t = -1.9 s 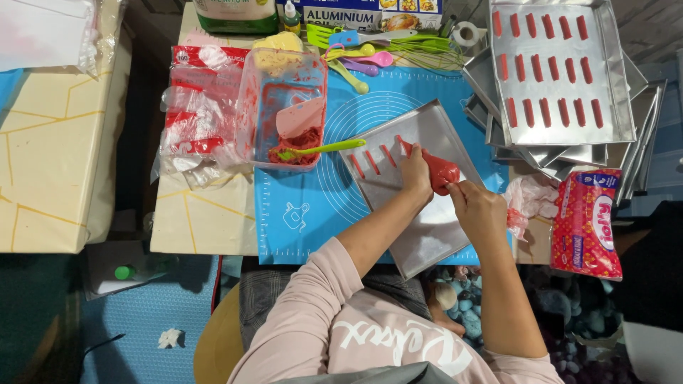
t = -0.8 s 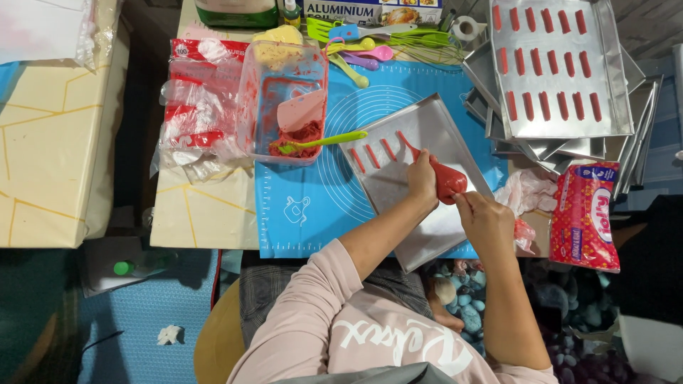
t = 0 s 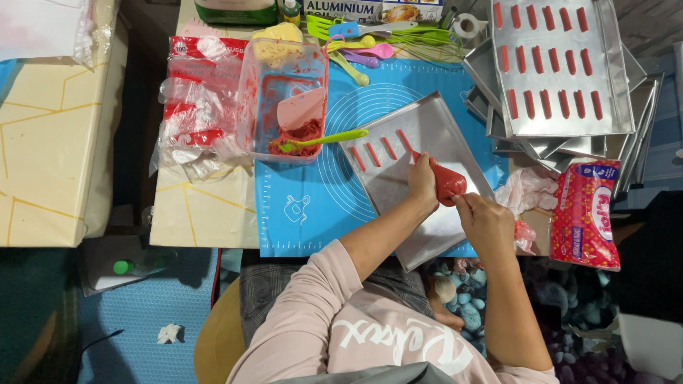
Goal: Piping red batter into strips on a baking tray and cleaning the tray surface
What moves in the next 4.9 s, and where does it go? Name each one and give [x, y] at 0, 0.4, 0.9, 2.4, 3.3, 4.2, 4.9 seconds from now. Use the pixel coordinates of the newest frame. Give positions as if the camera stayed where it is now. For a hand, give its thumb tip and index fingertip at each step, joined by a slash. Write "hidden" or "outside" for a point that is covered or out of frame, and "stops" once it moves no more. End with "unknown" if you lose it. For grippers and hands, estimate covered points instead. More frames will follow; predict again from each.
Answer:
piping bag of red batter: [448, 182] [447, 184] [461, 162] [460, 159] [466, 172] [465, 173] [474, 152]
left hand: [427, 154]/[434, 163] [427, 156]/[436, 165] [430, 132]/[448, 142] [431, 132]/[439, 140] [437, 143]/[453, 154] [435, 147]/[451, 155] [440, 124]/[456, 127]
right hand: [454, 198]/[463, 210] [455, 199]/[465, 212] [471, 177]/[479, 191] [472, 173]/[476, 184] [475, 187]/[482, 198] [474, 189]/[481, 199] [484, 165]/[492, 176]

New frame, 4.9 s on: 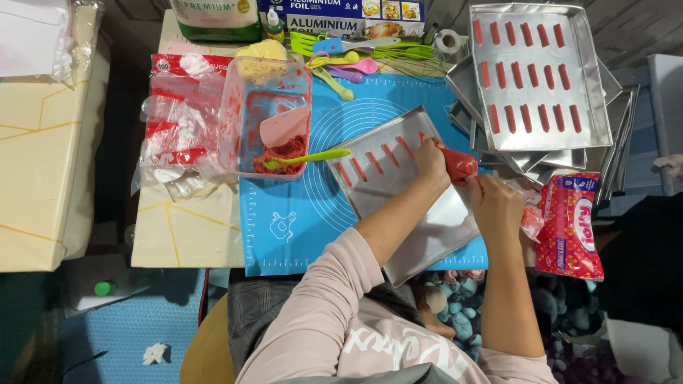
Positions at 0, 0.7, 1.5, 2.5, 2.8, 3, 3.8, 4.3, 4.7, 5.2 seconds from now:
piping bag of red batter: [459, 165] [456, 156] [467, 171] [470, 181] [470, 180] [470, 181] [399, 236] [389, 236] [395, 231] [394, 226]
left hand: [425, 138]/[441, 141] [420, 131]/[434, 136] [429, 148]/[445, 153] [433, 154]/[450, 161] [431, 156]/[448, 162] [432, 158]/[449, 162] [423, 244]/[415, 225] [412, 237]/[405, 236] [420, 238]/[412, 232] [426, 244]/[411, 224]
right hand: [469, 178]/[477, 190] [468, 168]/[475, 181] [475, 184]/[484, 197] [478, 195]/[485, 205] [477, 195]/[485, 204] [477, 194]/[485, 205] [399, 271]/[409, 279] [396, 282]/[411, 289] [414, 274]/[425, 265] [414, 264]/[419, 267]

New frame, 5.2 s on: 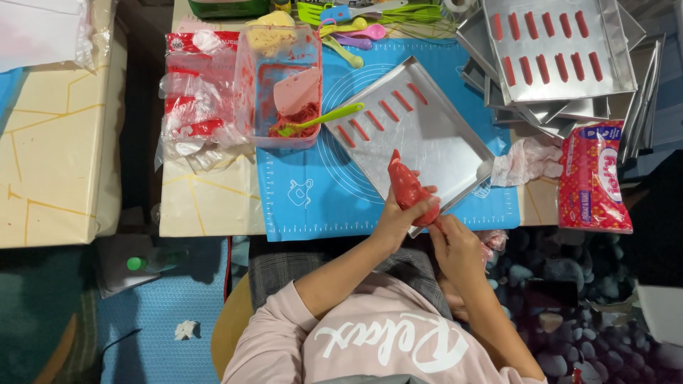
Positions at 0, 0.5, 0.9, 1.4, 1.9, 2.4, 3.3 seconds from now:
piping bag of red batter: [408, 189] [407, 182] [400, 178] [390, 164] [410, 200] [390, 167] [401, 173]
left hand: [440, 200]/[425, 185] [435, 193]/[430, 187] [420, 179]/[420, 194] [420, 177]/[414, 182] [467, 204]/[480, 236] [437, 178]/[438, 201] [430, 190]/[419, 159]
right hand: [429, 226]/[435, 230] [421, 224]/[427, 242] [410, 228]/[415, 243] [411, 234]/[417, 219] [448, 234]/[439, 243] [432, 235]/[434, 259] [473, 226]/[452, 221]

